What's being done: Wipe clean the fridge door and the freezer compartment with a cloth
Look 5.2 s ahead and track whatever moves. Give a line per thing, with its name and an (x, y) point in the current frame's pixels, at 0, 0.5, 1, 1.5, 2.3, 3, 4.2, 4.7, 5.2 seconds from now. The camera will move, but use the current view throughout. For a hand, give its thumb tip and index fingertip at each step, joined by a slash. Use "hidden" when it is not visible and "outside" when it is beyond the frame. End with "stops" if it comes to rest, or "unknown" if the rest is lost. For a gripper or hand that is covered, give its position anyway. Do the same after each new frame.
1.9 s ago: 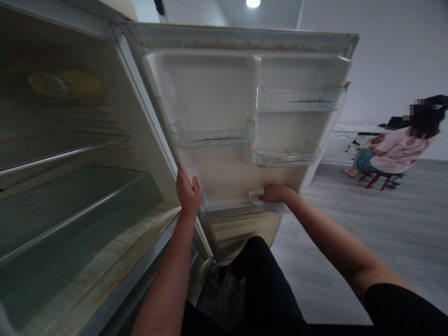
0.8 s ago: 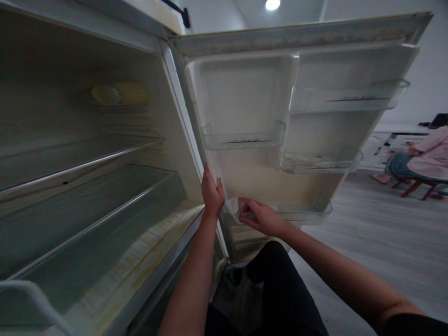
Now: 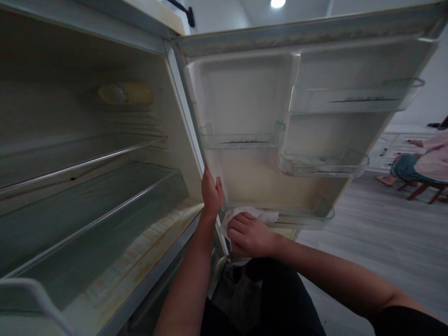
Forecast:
white cloth: (245, 216) (236, 220) (220, 215) (260, 223) (300, 211) (250, 207) (292, 191) (299, 173) (303, 177)
white fridge door with clear shelves: (287, 131) (286, 131) (282, 131) (277, 124) (275, 124) (273, 126) (260, 123) (255, 121) (255, 121)
left hand: (219, 178)/(206, 164) (219, 179)/(206, 164) (219, 179)/(205, 164) (219, 179)/(205, 164) (223, 177)/(209, 163) (228, 174)/(211, 153) (228, 171)/(214, 149) stops
right hand: (231, 238)/(232, 235) (239, 227)/(242, 212) (222, 221)/(223, 215) (269, 226)/(266, 218) (306, 213)/(307, 209) (224, 218)/(218, 203) (287, 196)/(298, 183) (300, 174)/(297, 174) (305, 173)/(301, 177)

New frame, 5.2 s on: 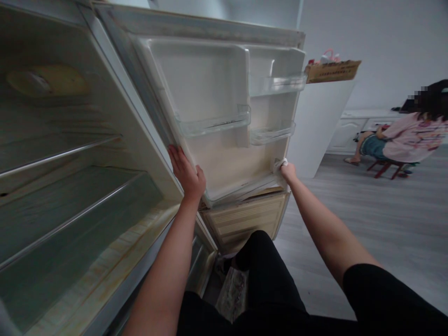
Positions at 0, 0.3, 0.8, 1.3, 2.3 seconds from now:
white cloth: (280, 167) (292, 172) (224, 211) (295, 191) (216, 209)
white fridge door with clear shelves: (221, 112) (224, 112) (226, 113) (232, 115) (247, 112)
left hand: (201, 166)/(179, 146) (199, 167)/(177, 147) (199, 168)/(178, 146) (197, 168)/(175, 148) (192, 170)/(169, 151)
right hand: (282, 163)/(279, 167) (288, 175)/(287, 173) (233, 205)/(221, 203) (293, 181)/(274, 173) (215, 215)/(215, 206)

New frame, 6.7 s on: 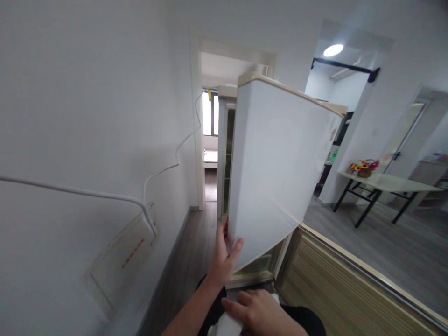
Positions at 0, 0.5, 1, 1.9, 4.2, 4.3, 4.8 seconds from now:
white cloth: (228, 325) (248, 298) (286, 291) (294, 314) (298, 320) stops
white fridge door with clear shelves: (279, 168) (273, 160) (268, 159) stops
left hand: (239, 241)/(227, 221) (237, 229)/(216, 216) (238, 229)/(223, 214) (249, 236)/(250, 238) (257, 243)/(257, 244) (257, 243)/(258, 245) (259, 248)/(259, 250)
right hand: (239, 330)/(223, 302) (265, 309)/(255, 293) (299, 276)/(293, 272) (305, 323)/(300, 315) (308, 326)/(305, 320) stops

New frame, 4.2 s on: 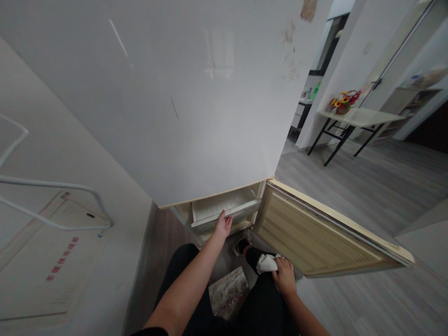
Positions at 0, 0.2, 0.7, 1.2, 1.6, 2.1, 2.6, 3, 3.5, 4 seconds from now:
white cloth: (267, 264) (267, 264) (267, 264) (269, 264) (268, 263) (267, 264) (267, 265) (258, 253) (251, 258) (236, 245)
left hand: (224, 211)/(225, 212) (224, 211)/(225, 212) (226, 216)/(226, 218) (228, 222)/(227, 223) (228, 222)/(228, 225) (224, 225)/(227, 229) (258, 262)/(254, 259) (260, 252)/(255, 250) (249, 244)/(247, 251) (241, 251)/(238, 249)
right hand: (275, 268)/(272, 263) (275, 267)/(273, 263) (275, 268)/(273, 263) (275, 268)/(273, 263) (275, 268)/(273, 263) (275, 267)/(273, 263) (274, 268)/(272, 263) (270, 265)/(273, 252) (270, 264)/(271, 256) (270, 264)/(271, 265)

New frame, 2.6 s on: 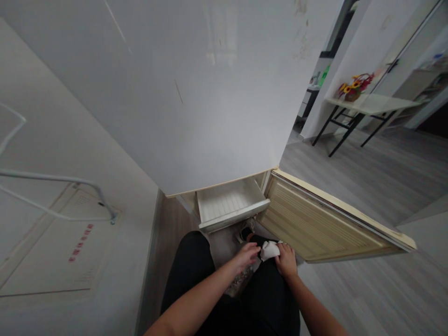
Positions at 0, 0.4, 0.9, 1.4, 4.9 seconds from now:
white cloth: (270, 250) (261, 239) (254, 243) (240, 231) hidden
left hand: (261, 247)/(258, 244) (264, 238)/(259, 236) (253, 231)/(251, 237) (245, 237)/(243, 235) (225, 229)/(219, 225)
right hand: (277, 253)/(275, 248) (273, 251)/(276, 239) (273, 249)/(274, 243) (272, 249)/(273, 250) unknown

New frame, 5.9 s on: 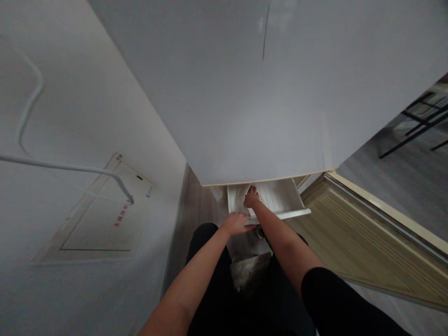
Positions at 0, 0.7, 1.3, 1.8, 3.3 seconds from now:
white cloth: (247, 194) (241, 201) (242, 205) (263, 197) (255, 202)
left hand: (254, 227)/(246, 221) (251, 235)/(248, 229) stops
right hand: (242, 200)/(245, 191) (244, 214)/(245, 203) (237, 202)/(238, 189) (266, 198)/(272, 184) (241, 220)/(237, 197)

